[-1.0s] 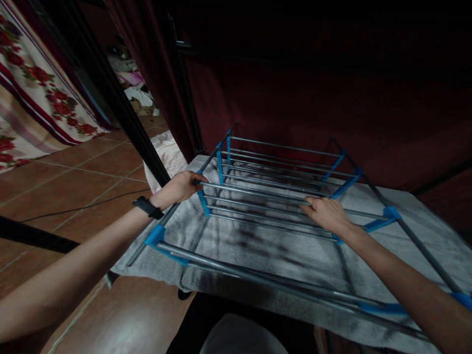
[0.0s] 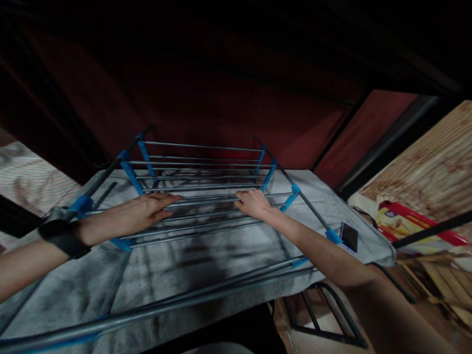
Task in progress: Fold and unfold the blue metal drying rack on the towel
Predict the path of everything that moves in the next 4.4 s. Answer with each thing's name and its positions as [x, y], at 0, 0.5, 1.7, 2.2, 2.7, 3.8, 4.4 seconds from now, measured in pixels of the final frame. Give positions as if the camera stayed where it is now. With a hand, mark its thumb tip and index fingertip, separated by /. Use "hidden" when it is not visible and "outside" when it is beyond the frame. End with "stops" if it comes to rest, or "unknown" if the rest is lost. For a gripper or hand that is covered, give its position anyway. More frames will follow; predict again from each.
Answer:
left hand: [169, 214]/[180, 201] [175, 212]/[179, 208] [175, 212]/[177, 210] [178, 212]/[181, 209] [177, 213]/[180, 212] [110, 210]/[109, 206] [110, 212]/[111, 204]
right hand: [236, 201]/[239, 202] [236, 202]/[239, 202] [273, 183]/[271, 173] [295, 189]/[289, 189] [280, 201]/[276, 197] stops

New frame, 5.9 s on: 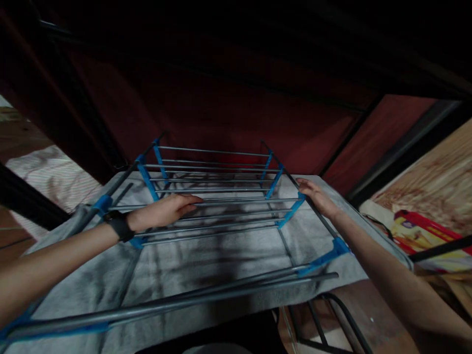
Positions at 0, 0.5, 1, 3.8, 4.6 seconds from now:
right hand: [296, 191]/[291, 183] [299, 192]/[294, 192] [295, 201]/[293, 194] [281, 212]/[275, 210] [282, 212]/[274, 208]

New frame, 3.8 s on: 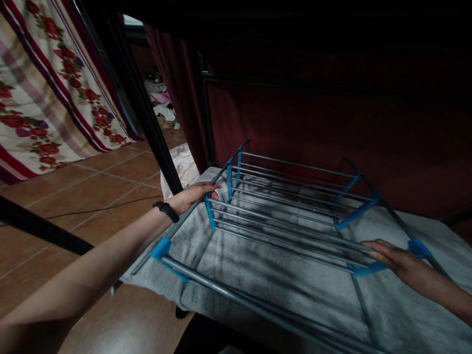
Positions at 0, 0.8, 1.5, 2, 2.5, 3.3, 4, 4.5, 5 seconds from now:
left hand: [219, 189]/[220, 188] [218, 194]/[220, 188] [219, 197]/[220, 188] [235, 196]/[238, 182] [272, 215]/[275, 212] stops
right hand: [370, 255]/[358, 248] [372, 255]/[358, 245] [370, 256]/[356, 247] [371, 248]/[360, 243] [400, 237]/[388, 226] [414, 241]/[411, 244] [416, 242]/[406, 240] stops

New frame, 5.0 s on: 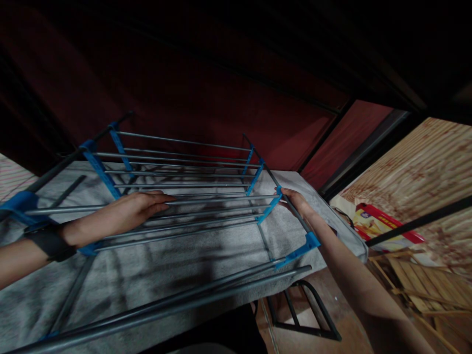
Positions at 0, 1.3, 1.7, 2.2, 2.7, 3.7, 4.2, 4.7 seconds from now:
right hand: [280, 190]/[276, 189] [280, 190]/[276, 190] [280, 190]/[276, 190] [279, 190]/[276, 190] [270, 201]/[268, 198] [270, 201]/[270, 199] [279, 191]/[276, 186] [280, 192]/[276, 190]

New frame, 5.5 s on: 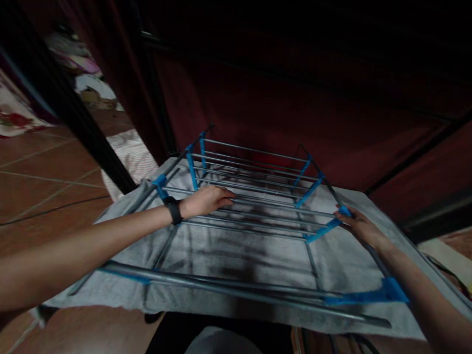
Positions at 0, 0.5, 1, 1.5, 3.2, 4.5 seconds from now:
left hand: [231, 203]/[235, 200] [171, 153]/[174, 154] [169, 176]/[172, 185] [172, 189]/[172, 186] [172, 189]/[170, 188] [172, 189]/[173, 184]

